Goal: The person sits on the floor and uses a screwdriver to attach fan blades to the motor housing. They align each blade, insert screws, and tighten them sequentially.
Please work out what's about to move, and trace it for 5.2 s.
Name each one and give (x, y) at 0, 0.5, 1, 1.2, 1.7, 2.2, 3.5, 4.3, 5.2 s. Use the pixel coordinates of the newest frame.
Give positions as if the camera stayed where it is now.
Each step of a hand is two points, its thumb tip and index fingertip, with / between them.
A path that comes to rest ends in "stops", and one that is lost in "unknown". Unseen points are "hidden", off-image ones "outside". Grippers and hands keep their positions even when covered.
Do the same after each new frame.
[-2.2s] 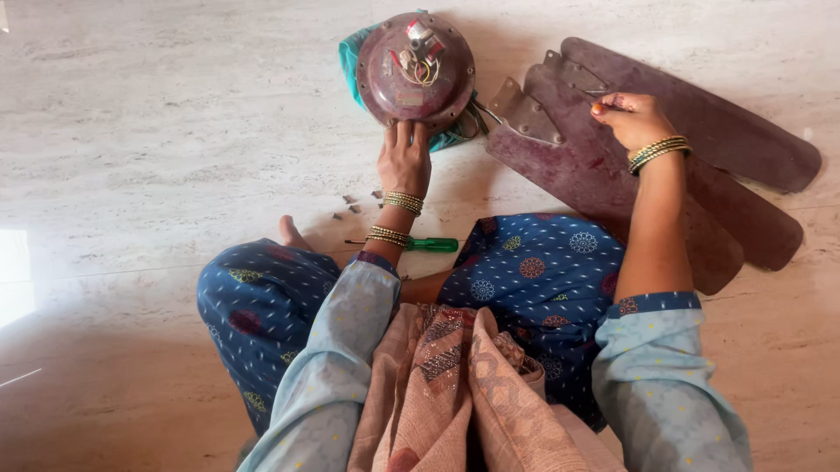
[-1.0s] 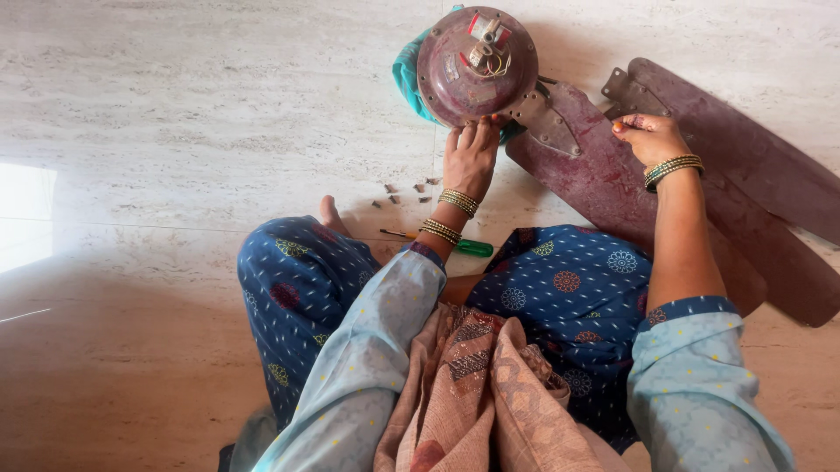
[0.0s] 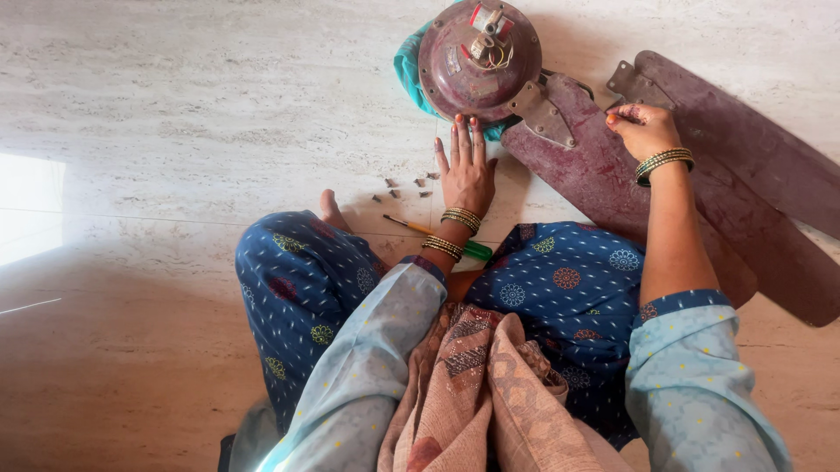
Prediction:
maroon fan blade with metal bracket: (630, 193) (631, 204) (628, 206) (628, 207) (627, 207) (625, 207) (625, 215) (617, 214) (616, 214)
left hand: (497, 157)/(473, 117) (496, 163)/(473, 122) (494, 163)/(473, 121) (494, 164)/(472, 122) (488, 162)/(470, 120) (485, 163)/(470, 120) (435, 157)/(403, 130) stops
right hand: (609, 121)/(610, 115) (521, 184)/(561, 90) (524, 185)/(558, 100) (523, 186)/(556, 101) (520, 186)/(552, 102) (520, 187)/(552, 103) (519, 179)/(554, 96) (513, 179)/(550, 98) (508, 178)/(553, 99)

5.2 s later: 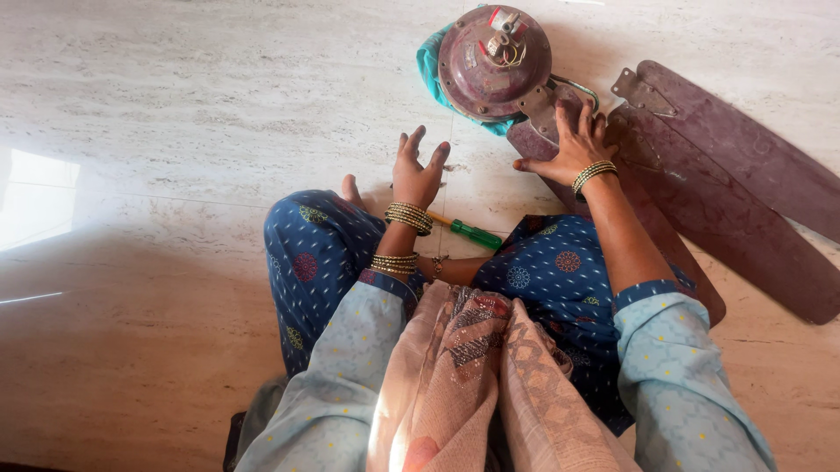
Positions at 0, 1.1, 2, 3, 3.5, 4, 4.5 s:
maroon fan blade with metal bracket: (619, 210) (604, 190) (622, 199) (627, 201) (627, 201) (626, 202) (607, 179)
left hand: (448, 146)/(420, 127) (397, 125)/(407, 126) (531, 163)/(530, 144) (530, 159)/(530, 144) stops
right hand: (516, 173)/(562, 101) (438, 175)/(435, 176) (537, 101)/(533, 94) (528, 100)/(532, 93) (526, 98)/(533, 90) (517, 102)/(532, 94) (532, 103)/(537, 93)

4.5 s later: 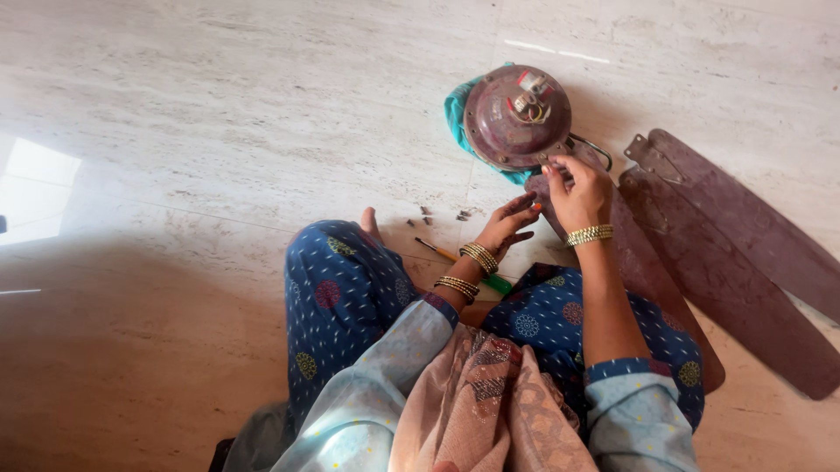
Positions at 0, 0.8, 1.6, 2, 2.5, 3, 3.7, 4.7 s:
green-handled screwdriver: (470, 267) (464, 253) (618, 153) (615, 148) (600, 117) stops
left hand: (534, 211)/(535, 196) (433, 186)/(437, 178) (500, 222)/(496, 205) (526, 183)/(527, 162) (536, 138)/(541, 115) (545, 152)/(549, 121) stops
right hand: (547, 167)/(552, 158) (483, 264)/(483, 251) (630, 159)/(652, 148) (625, 146)/(657, 118) (600, 117)/(624, 82) (595, 120)/(614, 89) stops

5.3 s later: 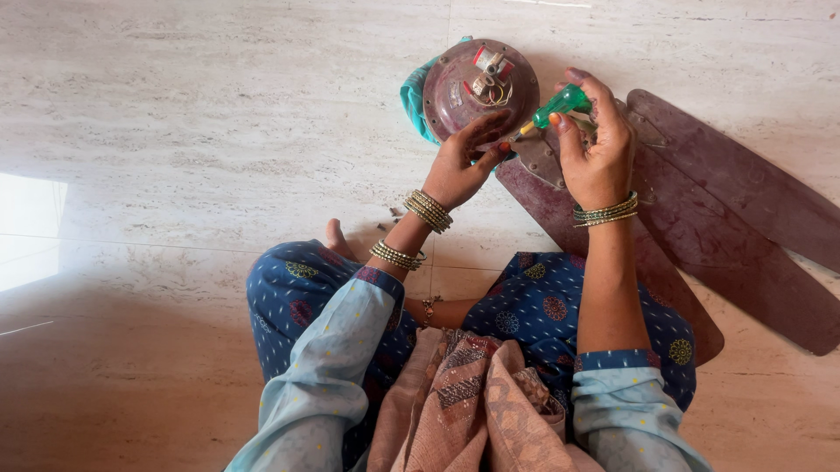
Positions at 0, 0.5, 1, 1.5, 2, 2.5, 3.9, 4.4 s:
left hand: (507, 147)/(507, 110) (507, 147)/(507, 111) (507, 147)/(505, 112) (516, 156)/(527, 109) (527, 165)/(542, 126) (533, 155)/(524, 113) (537, 138)/(534, 104) (537, 135)/(535, 97)
right hand: (557, 111)/(570, 75) (559, 111)/(573, 75) (558, 112)/(571, 75) (547, 109)/(569, 89) (542, 114)/(561, 88) (525, 123)/(560, 104) (534, 126)/(544, 104) (537, 123)/(550, 94)

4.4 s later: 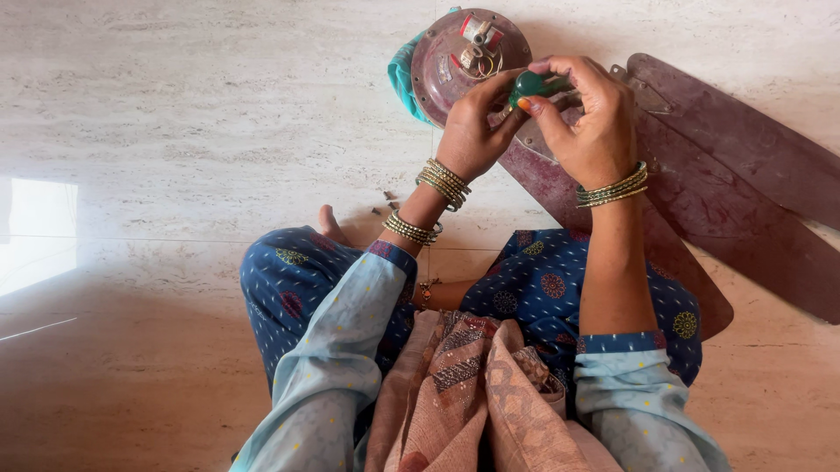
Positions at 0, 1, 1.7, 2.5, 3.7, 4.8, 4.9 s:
right hand: (522, 95)/(534, 62) (525, 94)/(538, 71) (523, 93)/(536, 69) (523, 92)/(542, 70) (523, 95)/(538, 69) (520, 105)/(538, 80) (517, 103)/(542, 79)

